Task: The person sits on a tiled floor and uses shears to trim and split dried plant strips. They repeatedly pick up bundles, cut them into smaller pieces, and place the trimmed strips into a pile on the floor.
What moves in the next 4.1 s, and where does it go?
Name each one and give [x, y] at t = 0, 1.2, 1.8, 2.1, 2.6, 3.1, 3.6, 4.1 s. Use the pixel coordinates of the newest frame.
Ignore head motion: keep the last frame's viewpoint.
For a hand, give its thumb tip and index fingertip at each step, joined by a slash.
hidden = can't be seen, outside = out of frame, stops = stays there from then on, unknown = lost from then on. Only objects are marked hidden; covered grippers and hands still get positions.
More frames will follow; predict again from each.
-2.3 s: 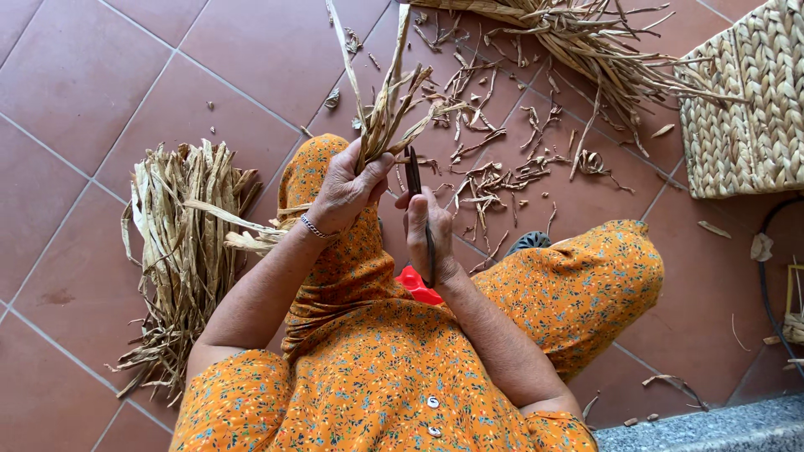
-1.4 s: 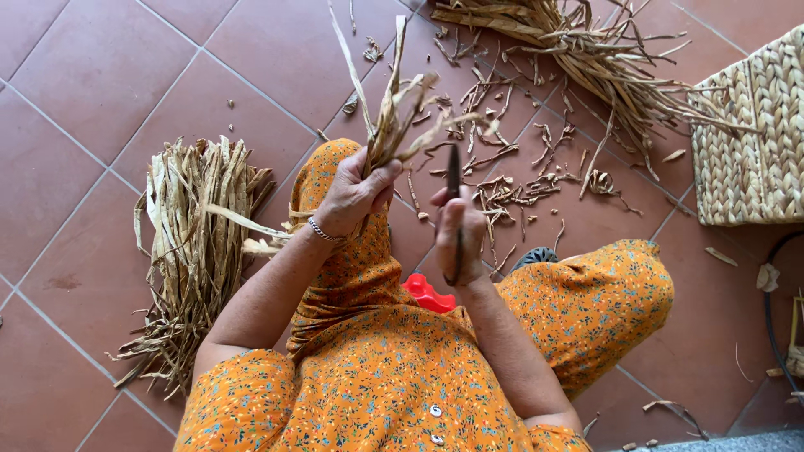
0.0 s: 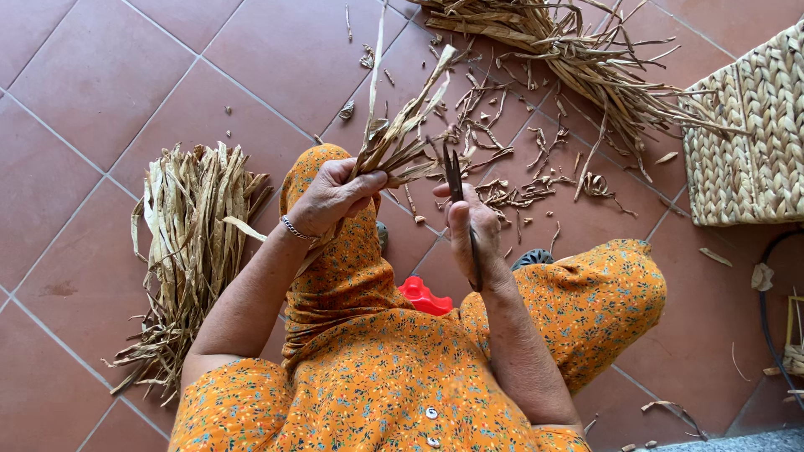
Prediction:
dark metal shears: [461, 207] [512, 193] [442, 214] [445, 212] [458, 212] [477, 201] [457, 199] [459, 197]
small bunch of pale dried strips: [371, 157] [358, 153] [321, 163] [322, 180] [311, 177] [295, 170] [305, 197] [299, 185]
left hand: [379, 176]/[386, 184] [363, 173]/[368, 186] [326, 189]/[337, 186] [319, 209]/[328, 204] [309, 204]/[316, 200] [295, 198]/[304, 195] [298, 221]/[309, 210] [291, 216]/[302, 210]
right hand: [454, 205]/[439, 191] [542, 186]/[489, 187] [474, 203]/[412, 206] [475, 201]/[414, 204] [466, 211]/[438, 215] [496, 195]/[452, 197] [475, 187]/[432, 197] [450, 187]/[442, 188]

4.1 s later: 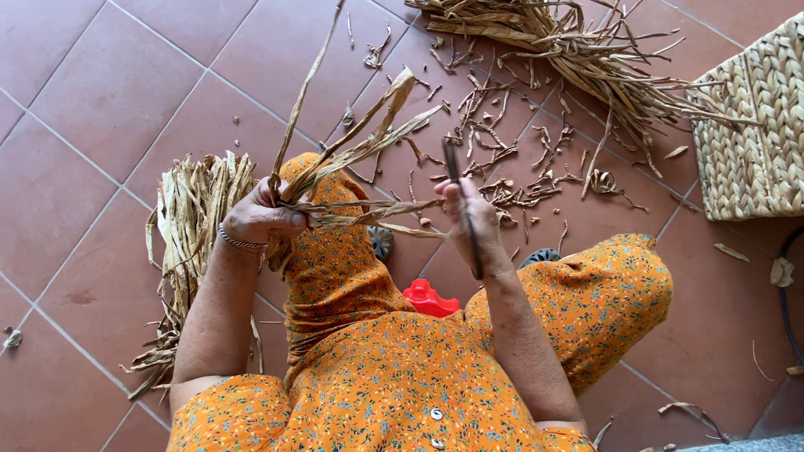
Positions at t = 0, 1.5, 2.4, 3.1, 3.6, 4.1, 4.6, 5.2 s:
dark metal shears: [460, 198] [413, 210] [441, 164] [467, 155] [535, 129] [550, 135] [560, 134] [559, 135]
small bunch of pale dried strips: [301, 191] [306, 214] [340, 248] [342, 240] [187, 256] [81, 266] [187, 283] hidden
left hand: [294, 222]/[305, 215] [298, 243]/[306, 226] [322, 274]/[335, 267] [328, 271]/[342, 254] unknown
right hand: [450, 188]/[443, 189] [435, 181]/[389, 211] [449, 151]/[419, 161] [476, 133]/[443, 156] [570, 98]/[520, 127] [580, 98]/[533, 131] [584, 97]/[543, 132] [536, 134]/[542, 133]

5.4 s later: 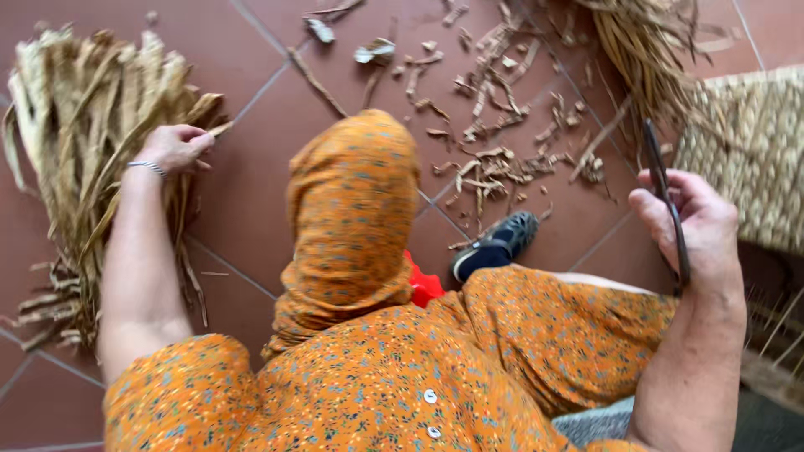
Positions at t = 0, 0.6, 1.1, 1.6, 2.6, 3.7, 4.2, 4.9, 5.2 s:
dark metal shears: [666, 201] [573, 277] [494, 311] [522, 287] [655, 185] [624, 165] [703, 193] [562, 154] [572, 132]
large bundle of brown dried stalks: [634, 44] [634, 44] outside outside [653, 150] [627, 175] [636, 149] [544, 120] [550, 116]
thin dried binding strip: hidden hidden [571, 21] hidden hidden [561, 172] [563, 148] [521, 119] [527, 108]
left hand: [216, 130]/[213, 127] [461, 48]/[454, 39] outside outside [576, 118]/[583, 85] [646, 174]/[680, 66] [633, 107]/[621, 71] [548, 86]/[534, 41] [500, 116]/[503, 106]
right hand: [634, 194]/[646, 174] [565, 289]/[585, 262] [520, 328]/[532, 302] [529, 297]/[542, 273] [654, 148]/[662, 95] [615, 147]/[582, 129] [683, 161]/[689, 159] [552, 129]/[566, 126] [550, 117]/[567, 111]

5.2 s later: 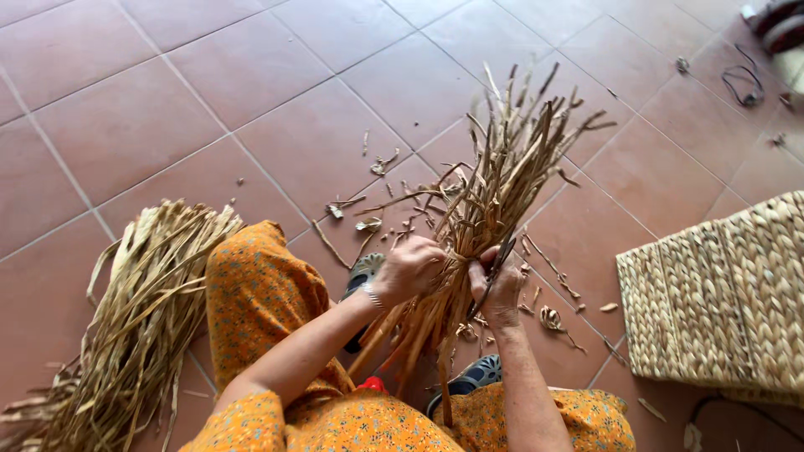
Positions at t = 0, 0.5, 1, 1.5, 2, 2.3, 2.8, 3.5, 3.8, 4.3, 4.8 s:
dark metal shears: [494, 272] [494, 263] [473, 271] [504, 269] [497, 284] [534, 284] [636, 327] [608, 336] [552, 336] [547, 351] [545, 339]
large bundle of brown dried stalks: [465, 251] [458, 250] [454, 255] [448, 259] [442, 271] [426, 260] [416, 213] [374, 238] stops
thin dried binding strip: [462, 257] [463, 256] [463, 260] [464, 270] [460, 293] [489, 286] [501, 266] [518, 238] stops
long golden dried stalk: hidden hidden hidden hidden hidden hidden hidden hidden hidden [413, 219] [468, 267]
left hand: [438, 256]/[439, 249] [448, 265]/[452, 255] [453, 271]/[450, 262] [436, 260]/[438, 249] [454, 297]/[456, 274] [443, 275]/[438, 252] [385, 174]/[392, 171] [370, 255]/[364, 252] [409, 282]/[414, 270] [416, 256]/[416, 234] [463, 275]/[474, 272]
right hand: [477, 262]/[487, 258] [471, 266]/[480, 261] [465, 265]/[472, 260] [482, 258]/[482, 255] [470, 280]/[471, 269] [505, 278]/[514, 271] [614, 299]/[626, 301] [586, 320]/[589, 319] [540, 320]/[542, 318] [528, 340]/[531, 337] [535, 322]/[527, 321]

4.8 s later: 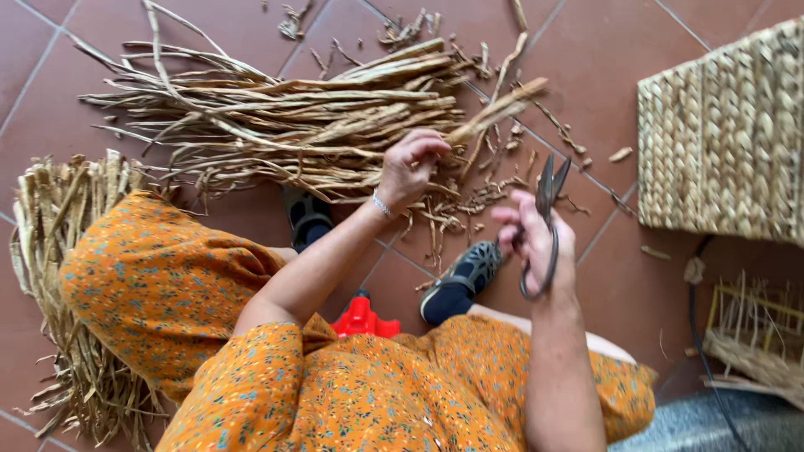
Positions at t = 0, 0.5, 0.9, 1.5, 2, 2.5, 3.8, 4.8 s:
dark metal shears: [543, 220] [672, 219] [727, 253] [548, 215] [511, 233] [503, 230] [517, 216] [506, 228]
long golden dried stalk: [440, 142] [481, 191] [506, 186] [479, 231] [460, 229] [456, 229] [430, 225] [442, 241]
left hand: [435, 153]/[447, 149] [438, 198]/[441, 189] [343, 164]/[337, 158] [505, 188]/[511, 178] [489, 189]/[496, 179] [480, 180]/[485, 177] [482, 186]/[479, 189] [484, 196]/[486, 199]
right hand: [530, 203]/[521, 199] [657, 190]/[667, 187] [730, 219]/[744, 218] [514, 213]/[524, 197] [504, 232]/[497, 205] [493, 230]/[491, 206] [528, 216]/[486, 210] [509, 231]/[479, 227]

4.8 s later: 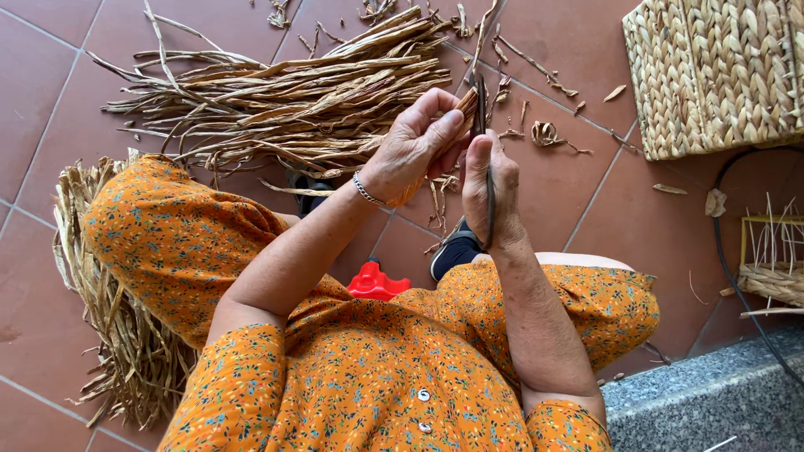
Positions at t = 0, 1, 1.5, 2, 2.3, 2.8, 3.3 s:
dark metal shears: [484, 144] [540, 138] [512, 143] [457, 157] [457, 169] [466, 152] [507, 150]
long golden dried stalk: [425, 169] [303, 122] [299, 167] [354, 109] [396, 125] [405, 125] [276, 69]
long brown dried stalk: hidden hidden [361, 158] [391, 99] [429, 138] [438, 135] [313, 40]
left hand: [458, 116]/[462, 121] [349, 129]/[345, 131] [351, 150]/[349, 149] [386, 92]/[392, 91] [430, 127]/[432, 133] [440, 127]/[436, 131] [296, 31]/[302, 23]
right hand: [483, 139]/[462, 155] [562, 121]/[517, 138] [520, 123]/[490, 140] [455, 143]/[433, 142] [444, 150]/[441, 136] [465, 140]/[449, 151] [534, 117]/[487, 133]

